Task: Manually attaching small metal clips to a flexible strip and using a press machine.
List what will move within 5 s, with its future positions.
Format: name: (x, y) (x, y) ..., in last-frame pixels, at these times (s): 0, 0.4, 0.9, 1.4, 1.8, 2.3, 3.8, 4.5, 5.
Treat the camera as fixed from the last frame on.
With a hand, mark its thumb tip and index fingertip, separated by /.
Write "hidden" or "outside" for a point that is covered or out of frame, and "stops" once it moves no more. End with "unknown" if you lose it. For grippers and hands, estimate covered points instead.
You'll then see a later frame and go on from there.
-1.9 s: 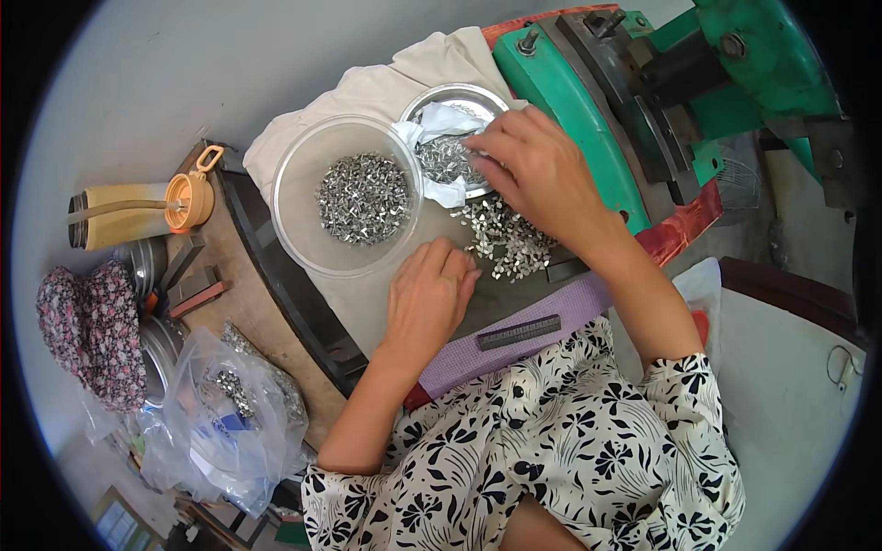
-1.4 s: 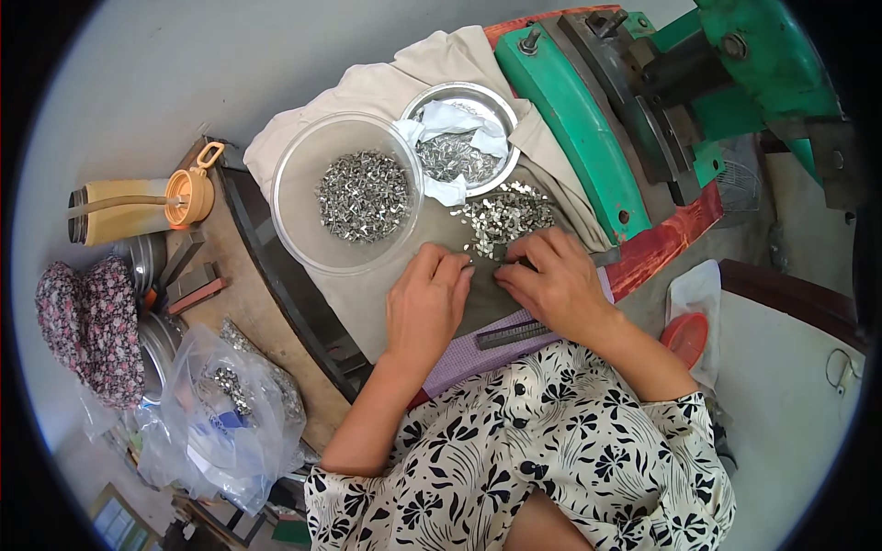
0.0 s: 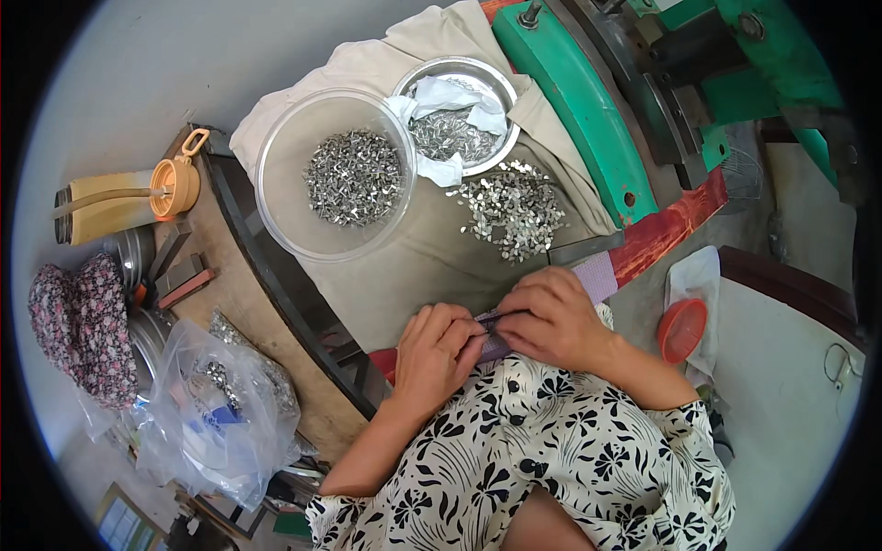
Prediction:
left hand: (477, 342)/(473, 332) (478, 345)/(473, 324) (486, 336)/(480, 316) (490, 333)/(488, 323) (482, 334)/(478, 322) (491, 336)/(492, 324) (457, 255)/(453, 251) (454, 272)/(454, 263) (437, 288)/(436, 275)
right hand: (506, 332)/(507, 324) (511, 318)/(498, 310) (501, 281)/(496, 269) (495, 273)/(497, 263) (500, 276)/(504, 267) (523, 281)/(521, 269) (510, 270)/(499, 253) (493, 253)/(491, 241) (488, 275)/(490, 262)

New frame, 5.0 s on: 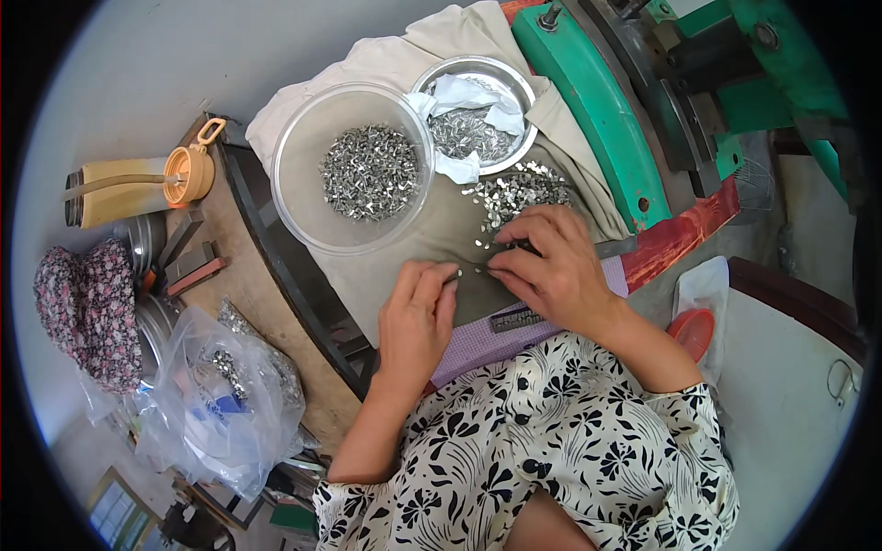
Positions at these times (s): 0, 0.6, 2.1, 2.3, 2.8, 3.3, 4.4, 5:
left hand: (449, 287)/(449, 273) (453, 279)/(448, 270) (509, 330)/(505, 318) (510, 337)/(506, 318) (510, 330)/(506, 317) (505, 338)/(502, 315) (510, 328)/(510, 318) (508, 327)/(512, 317)
right hand: (501, 276)/(504, 262) (501, 281)/(502, 270) (511, 258)/(511, 249) (543, 291)/(550, 284) (525, 274)/(524, 262) (518, 274)/(525, 265) (508, 263)/(509, 254) (529, 268)/(529, 256)

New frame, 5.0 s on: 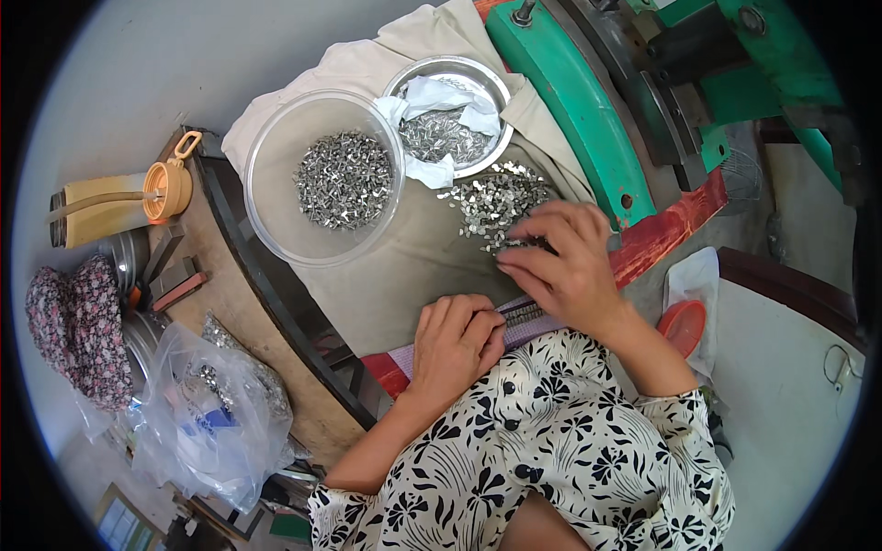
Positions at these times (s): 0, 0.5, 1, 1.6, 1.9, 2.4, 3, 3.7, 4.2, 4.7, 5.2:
left hand: (492, 331)/(495, 320) (450, 244)/(452, 232) (449, 243)/(447, 233) (443, 274)/(439, 265) (449, 299)/(446, 288) (461, 317)/(459, 305) (495, 336)/(496, 322) (490, 336)/(489, 323) (495, 333)/(496, 322) stops
right hand: (511, 271)/(509, 258) (492, 260)/(493, 249) (540, 324)/(540, 315) (521, 337)/(518, 330) (514, 335)/(511, 328) (518, 329)/(519, 323) (521, 296)/(526, 289) (545, 328)/(546, 320) (540, 308)/(538, 300) (522, 277)/(522, 269) (522, 273)/(518, 262)

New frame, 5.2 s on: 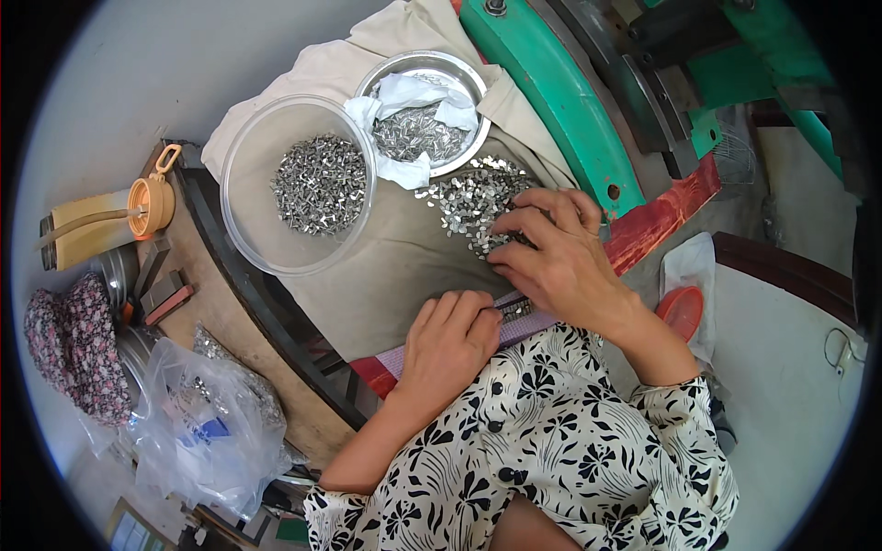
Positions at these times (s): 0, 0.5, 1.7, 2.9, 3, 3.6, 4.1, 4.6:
left hand: (490, 326)/(489, 319) (453, 305)/(450, 297) (425, 274)/(424, 263) (461, 314)/(455, 306) (464, 315)/(458, 307) (454, 316)/(449, 308) (452, 317)/(448, 307) (478, 325)/(474, 315)
right hand: (508, 269)/(503, 258) (523, 279)/(521, 266) (507, 283)/(510, 276) (529, 319)/(526, 313) (531, 318)/(528, 312) (517, 326)/(512, 321) (518, 326)/(515, 317) (537, 315)/(537, 309)

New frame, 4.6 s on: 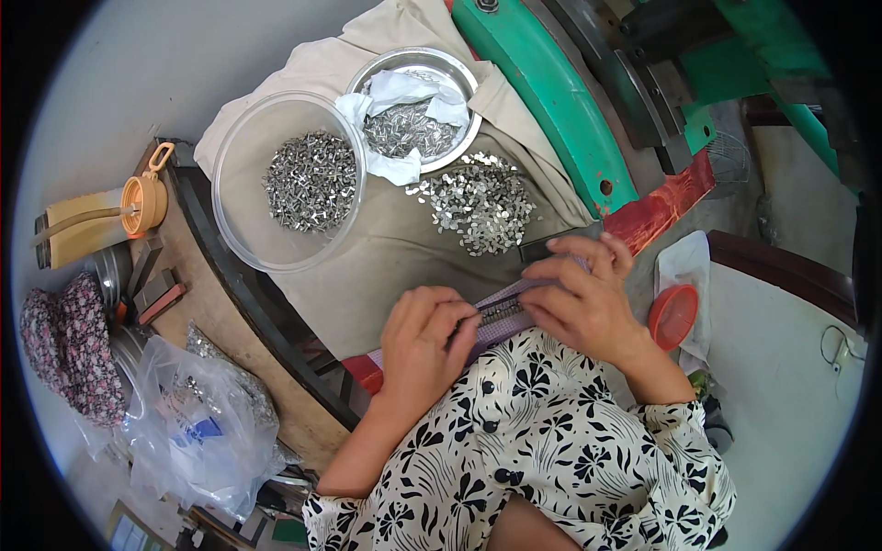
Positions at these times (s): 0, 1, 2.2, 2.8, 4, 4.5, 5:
dark perforated metal jig bar: (492, 313) (482, 316) (456, 284) (460, 282) (445, 288) (437, 289) (429, 296)
left hand: (470, 323)/(466, 313) (454, 337)/(451, 312) (443, 301)/(437, 283) (444, 297)/(442, 289) (437, 304)/(432, 293) (433, 308)/(423, 293) (428, 311)/(422, 288)
right hand: (530, 312)/(530, 306) (516, 320)/(512, 299) (471, 264)/(467, 256) (480, 258)/(480, 250) (466, 297)/(461, 288) (472, 298)/(463, 290) (455, 297)/(451, 283)

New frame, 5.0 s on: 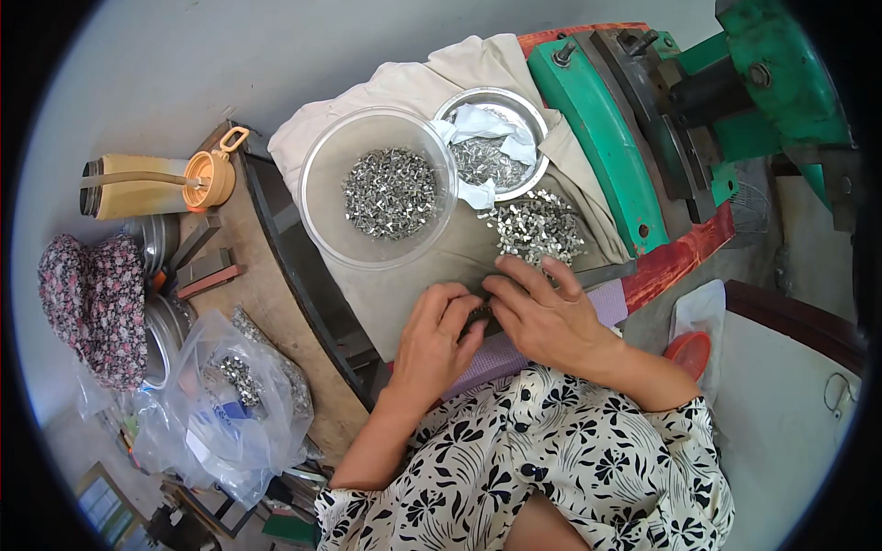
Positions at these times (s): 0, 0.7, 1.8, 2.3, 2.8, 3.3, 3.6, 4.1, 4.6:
dark perforated metal jig bar: (484, 311) (490, 309) (512, 333) stops
pinch of small silver metal pins: hidden hidden hidden (472, 170) (496, 144) (500, 142) stops
left hand: (477, 326)/(475, 304) (464, 331)/(465, 309) (470, 295)/(470, 286) (457, 236)/(461, 216) (488, 165)/(484, 139) (490, 148)/(491, 136) (495, 148)/(489, 148) (490, 157)/(486, 155) (497, 147)/(495, 144)
right hand: (504, 315)/(502, 302) (523, 318)/(523, 297) (489, 182)/(476, 169) (481, 175)/(476, 164) (503, 143)/(495, 145) (505, 139)/(493, 146) (508, 132)/(490, 149) (510, 136)/(493, 155) (511, 132)/(496, 147)

